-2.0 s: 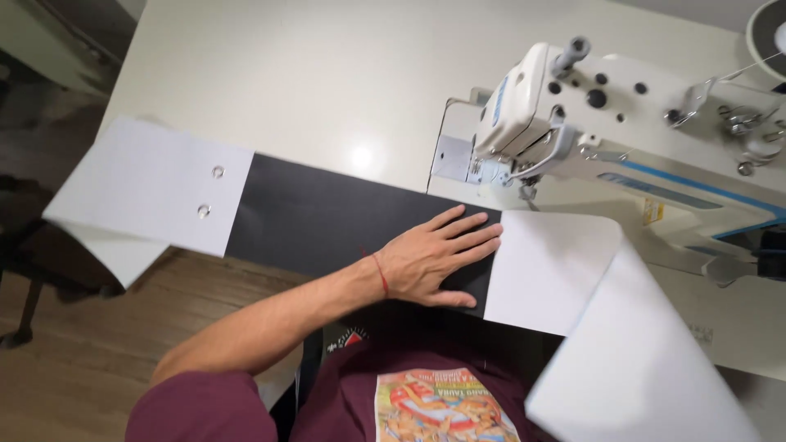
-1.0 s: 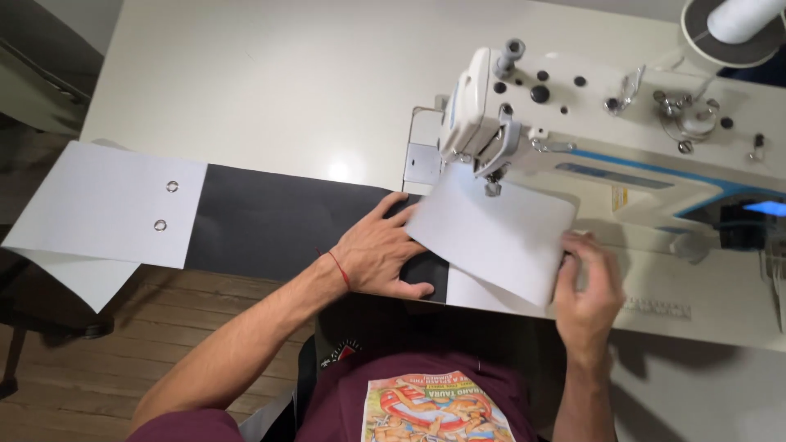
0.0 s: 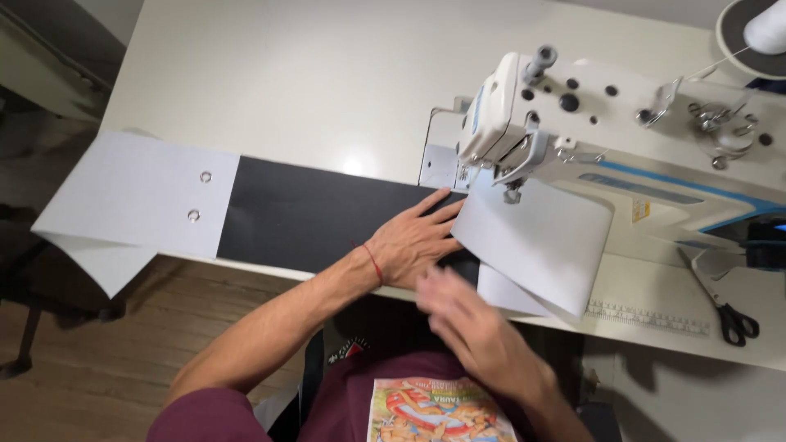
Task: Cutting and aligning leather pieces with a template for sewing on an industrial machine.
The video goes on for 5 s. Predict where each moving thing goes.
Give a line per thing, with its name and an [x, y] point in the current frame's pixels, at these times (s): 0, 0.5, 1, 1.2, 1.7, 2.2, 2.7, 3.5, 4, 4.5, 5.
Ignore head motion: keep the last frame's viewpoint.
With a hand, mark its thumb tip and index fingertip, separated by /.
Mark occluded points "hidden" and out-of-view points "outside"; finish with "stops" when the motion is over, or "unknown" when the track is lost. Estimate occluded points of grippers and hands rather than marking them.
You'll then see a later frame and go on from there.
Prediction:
long black and white leather strip with eyelets: [356, 223] [345, 225] [345, 228] [347, 227] [351, 223] [343, 222] [337, 223] [340, 212] [337, 202] stops
left hand: [456, 285]/[483, 235] [455, 274]/[473, 214] [428, 184]/[421, 168] [447, 181]/[443, 172] [446, 165]/[436, 168] [446, 204]/[448, 184] [461, 284]/[469, 215] [465, 264]/[463, 193] [464, 264]/[468, 186] [464, 263]/[468, 186] [462, 272]/[468, 186]
right hand: [436, 324]/[421, 302] [479, 261]/[494, 223] [462, 264]/[472, 221] [462, 264]/[473, 221] [464, 263]/[474, 220] [462, 264]/[476, 222] [467, 258]/[494, 206] [459, 239]/[476, 191] [461, 233]/[478, 187] [461, 231]/[478, 187] [514, 195]/[514, 174]

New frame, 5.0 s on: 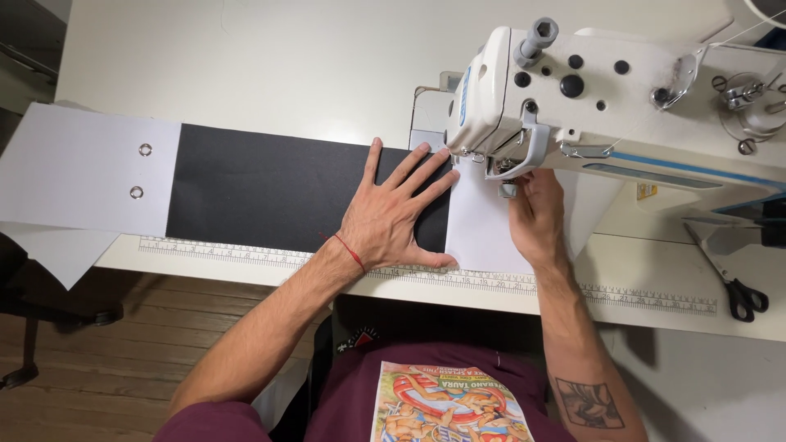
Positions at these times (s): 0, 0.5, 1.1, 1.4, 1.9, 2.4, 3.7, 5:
long black and white leather strip with eyelets: [317, 194] [319, 192] [313, 191] [313, 189] [313, 188] [318, 187] [321, 148] [328, 120]
left hand: [457, 265]/[459, 172] [454, 262]/[457, 170] [450, 262]/[453, 165] [448, 262]/[453, 165] [448, 262]/[454, 166] [454, 249]/[455, 165] [450, 194]/[454, 127] [453, 179]/[471, 115]
right hand: [510, 176]/[509, 152] [538, 219]/[545, 185] [675, 259]/[708, 233] [672, 250]/[681, 231] [673, 253]/[694, 230] [444, 213]/[465, 168] [458, 186]/[477, 153] [470, 157]/[481, 117]

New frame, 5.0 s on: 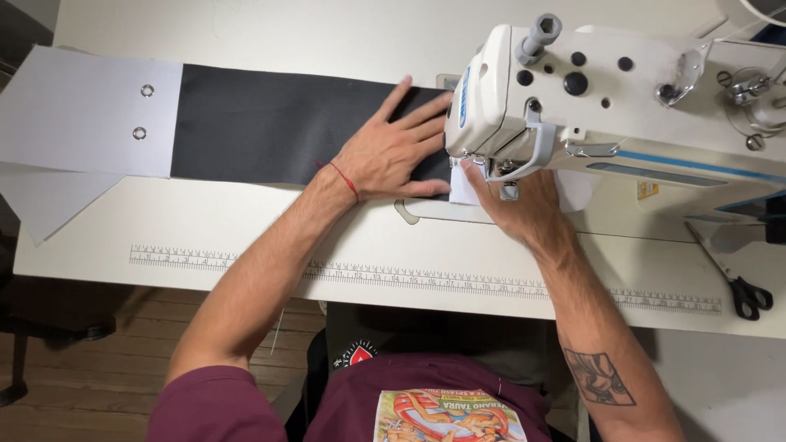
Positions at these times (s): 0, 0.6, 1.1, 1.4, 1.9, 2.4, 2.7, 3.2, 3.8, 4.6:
long black and white leather strip with eyelets: [322, 130] [320, 124] [322, 113] [321, 107] [320, 98] [322, 97] [320, 97] [315, 108] [305, 132] [286, 152]
black-handled scissors: [732, 279] [732, 279] [732, 279] [732, 279] [732, 279] [732, 279] [732, 279] [711, 295] [673, 324] [388, 191]
left hand: [450, 186]/[465, 122] [448, 185]/[466, 120] [448, 176]/[463, 110] [446, 171]/[466, 100] [440, 161]/[450, 103] [440, 159]/[455, 96] [439, 153]/[458, 91] [442, 106]/[446, 67] [366, 69]/[328, 69] [306, 47]/[310, 44]
right hand: [467, 163]/[476, 123] [460, 212]/[454, 181] [463, 216]/[461, 178] [522, 239]/[529, 210] [657, 268]/[695, 246] [655, 269]/[686, 248] [705, 297]/[733, 283] [743, 323]/[743, 314] [696, 339]/[701, 303] [393, 204]/[355, 207]

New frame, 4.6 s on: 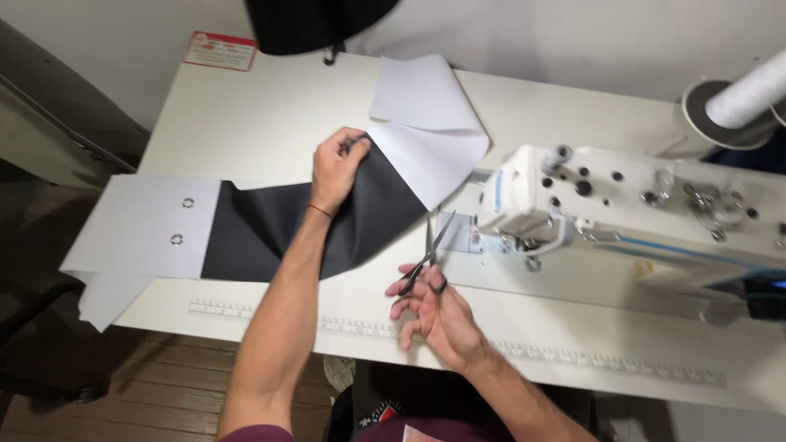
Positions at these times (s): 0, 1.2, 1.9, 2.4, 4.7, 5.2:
long black and white leather strip with eyelets: [338, 221] [301, 223] [289, 220] [291, 215] outside outside
black-handled scissors: [429, 258] [356, 168] [341, 135] [424, 278] hidden hidden
left hand: [366, 142]/[368, 139] [337, 120]/[343, 129] [331, 114]/[328, 129] [293, 120]/[287, 109] outside outside
right hand: [435, 269]/[400, 271] [374, 170]/[344, 191] [343, 150]/[329, 160] [431, 310]/[429, 282] outside outside

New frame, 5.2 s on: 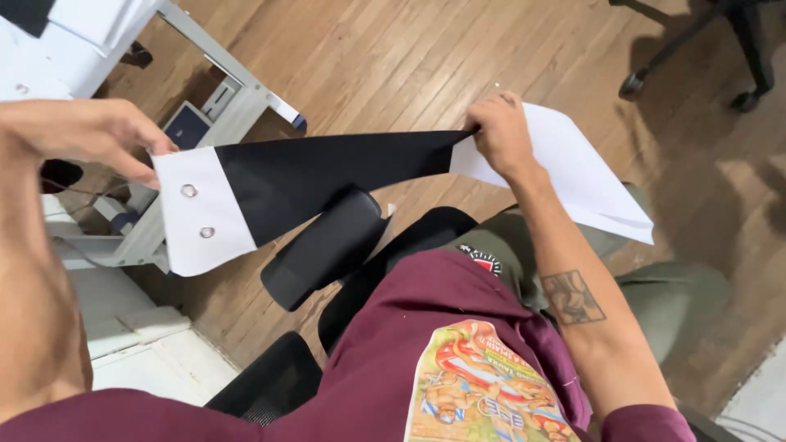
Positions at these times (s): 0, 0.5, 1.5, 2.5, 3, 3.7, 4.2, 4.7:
long black and white leather strip with eyelets: [350, 166] [358, 134] [321, 245] hidden hidden hidden hidden hidden
left hand: [153, 184]/[173, 189] [68, 232]/[96, 259] [239, 177]/[231, 180] [217, 237]/[221, 211] [152, 184]/[156, 167] outside outside outside
right hand: [486, 139]/[471, 133] [490, 26]/[489, 55] [398, 247]/[400, 233] [317, 184]/[299, 175] [348, 82]/[348, 86] [187, 1]/[192, 3] [67, 11]/outside [126, 59]/[82, 16]

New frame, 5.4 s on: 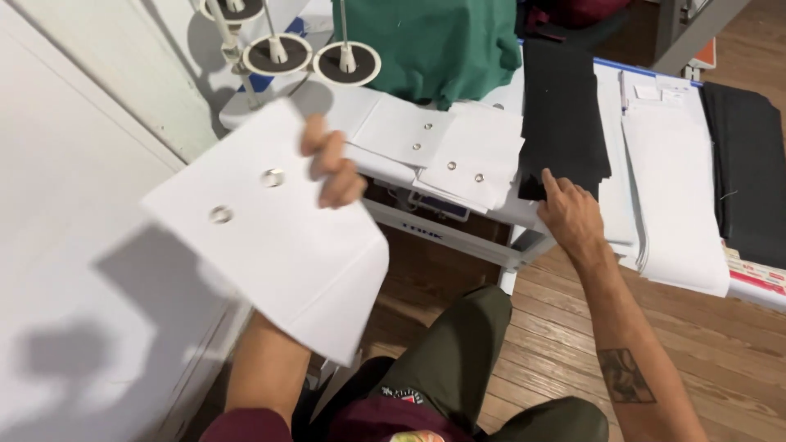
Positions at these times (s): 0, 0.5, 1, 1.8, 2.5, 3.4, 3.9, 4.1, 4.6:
white leather panel with two eyelets: [276, 233] [300, 264] [474, 297] outside hidden outside outside outside outside
black rectangular leather panel: [561, 123] [570, 106] outside outside outside hidden outside outside outside
left hand: [284, 133]/[292, 155] [307, 161]/[345, 205] [558, 275]/[600, 295] outside outside unknown
right hand: [544, 202]/[545, 170] [631, 170]/[616, 166] outside outside unknown

